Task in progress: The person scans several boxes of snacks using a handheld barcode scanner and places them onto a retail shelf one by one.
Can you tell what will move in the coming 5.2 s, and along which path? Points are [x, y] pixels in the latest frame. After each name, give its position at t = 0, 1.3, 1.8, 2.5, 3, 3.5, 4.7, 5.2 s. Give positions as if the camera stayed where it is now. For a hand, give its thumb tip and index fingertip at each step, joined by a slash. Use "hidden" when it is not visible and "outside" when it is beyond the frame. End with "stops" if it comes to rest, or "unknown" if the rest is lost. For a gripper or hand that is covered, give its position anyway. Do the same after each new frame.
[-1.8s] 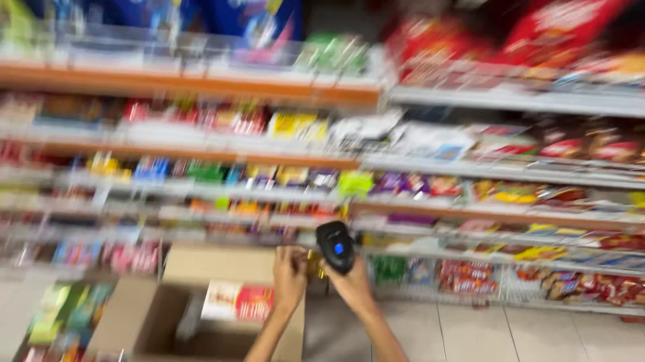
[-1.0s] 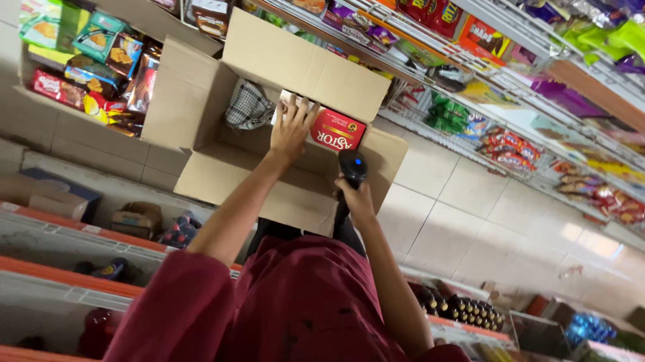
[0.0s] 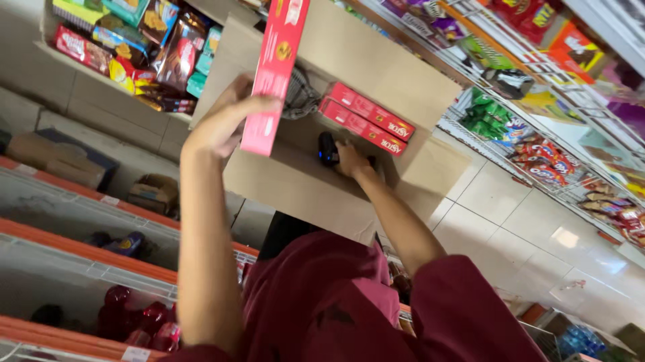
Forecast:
black handheld barcode scanner: [335, 151] hidden [328, 137] [328, 137] [328, 137] [328, 137] [328, 137] hidden
red Astor wafer box: [275, 70] [296, 117] [447, 181] [512, 227] [500, 241] [487, 213] [420, 211] [389, 213]
checkered cloth: [299, 96] [371, 161] [428, 217] [468, 272] [610, 249] [452, 259] [429, 187] [404, 202]
left hand: [273, 103]/[267, 83] [274, 153]/[298, 127] [385, 169]/[419, 165] [452, 195]/[481, 197] [435, 196]/[470, 197] [429, 190]/[457, 197] [384, 189]/[395, 184] [386, 176]/[377, 146]
right hand: [336, 162]/[337, 140] [373, 183]/[394, 132] [398, 226]/[460, 186] [453, 267]/[485, 243] outside [441, 261]/[499, 237] [435, 190]/[427, 166] [399, 206]/[389, 179]

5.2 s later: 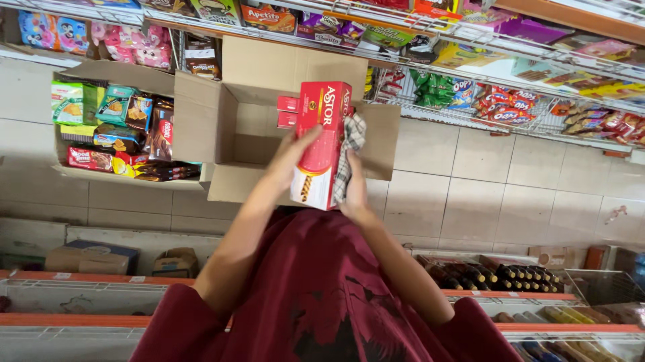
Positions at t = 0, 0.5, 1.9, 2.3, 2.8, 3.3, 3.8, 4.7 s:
red Astor wafer box: [321, 144] [306, 158] [319, 146] [300, 146] [308, 143] [302, 135] [282, 121] [254, 140]
checkered cloth: [351, 151] [349, 116] [339, 116] [328, 158] [341, 161] [322, 159] [309, 158] [239, 146]
left hand: [319, 129]/[311, 117] [302, 139]/[326, 144] [323, 132]/[300, 108] [305, 143]/[300, 123] [308, 133]/[291, 110] [298, 132]/[310, 131] [261, 118]/[288, 108] [248, 149]/[254, 144]
right hand: [346, 153]/[335, 141] [328, 137]/[344, 110] [337, 121]/[324, 118] [325, 151]/[326, 137] [330, 166]/[321, 152] [310, 171]/[316, 135] [306, 178]/[295, 151] [323, 161]/[316, 149]

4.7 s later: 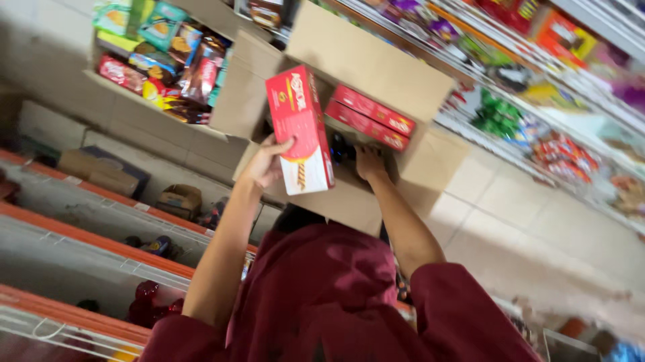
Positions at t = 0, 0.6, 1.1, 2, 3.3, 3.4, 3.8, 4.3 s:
black handheld barcode scanner: [345, 150] [343, 152] [374, 223] [579, 230] outside outside hidden hidden
red Astor wafer box: [299, 130] [297, 126] [320, 121] [498, 194] hidden hidden hidden hidden
left hand: [290, 139]/[297, 132] [286, 130]/[296, 124] [308, 125]/[322, 120] [497, 231]/[517, 218] unknown
right hand: [358, 160]/[355, 144] [354, 168]/[357, 152] [387, 249]/[380, 222] [596, 237]/[558, 211] unknown

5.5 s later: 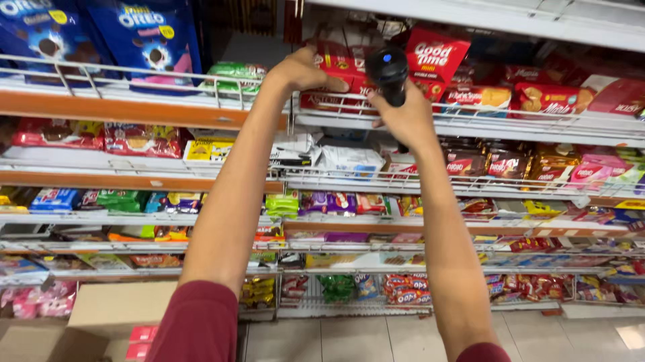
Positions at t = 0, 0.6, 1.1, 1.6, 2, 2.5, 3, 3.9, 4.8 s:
black handheld barcode scanner: [390, 82] [384, 86] [273, 241] [204, 338] outside outside outside outside outside
checkered cloth: outside outside outside outside outside outside outside outside [85, 327]
red Astor wafer box: [162, 347] [162, 347] [162, 347] [162, 347] [162, 347] [162, 347] [167, 351] outside outside
left hand: [346, 88]/[325, 58] [344, 92]/[317, 49] [236, 201]/[225, 187] unknown
right hand: [369, 95]/[381, 84] [365, 101]/[379, 93] [241, 230]/[252, 200] [164, 346]/[165, 327] outside outside outside outside/[169, 358] outside/[134, 353]

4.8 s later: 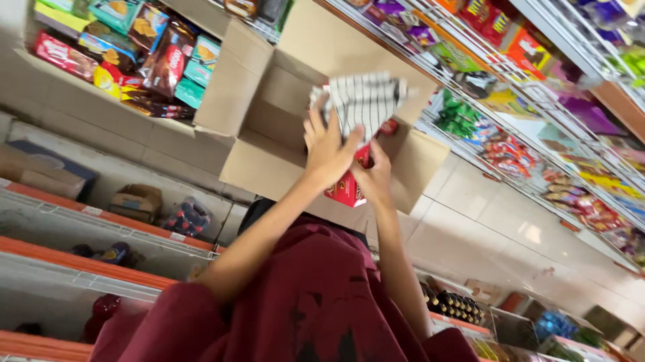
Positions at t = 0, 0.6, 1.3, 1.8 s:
checkered cloth: [363, 103] [350, 91] [345, 88] [335, 73]
red Astor wafer box: [351, 171] [374, 159] [357, 175] [370, 143]
left hand: [353, 129]/[338, 95] [368, 129]/[354, 98] [358, 127]/[351, 100] [358, 107]/[357, 89]
right hand: [349, 157]/[361, 135] [352, 180]/[373, 155] [348, 188]/[372, 156] [344, 161]/[401, 118]

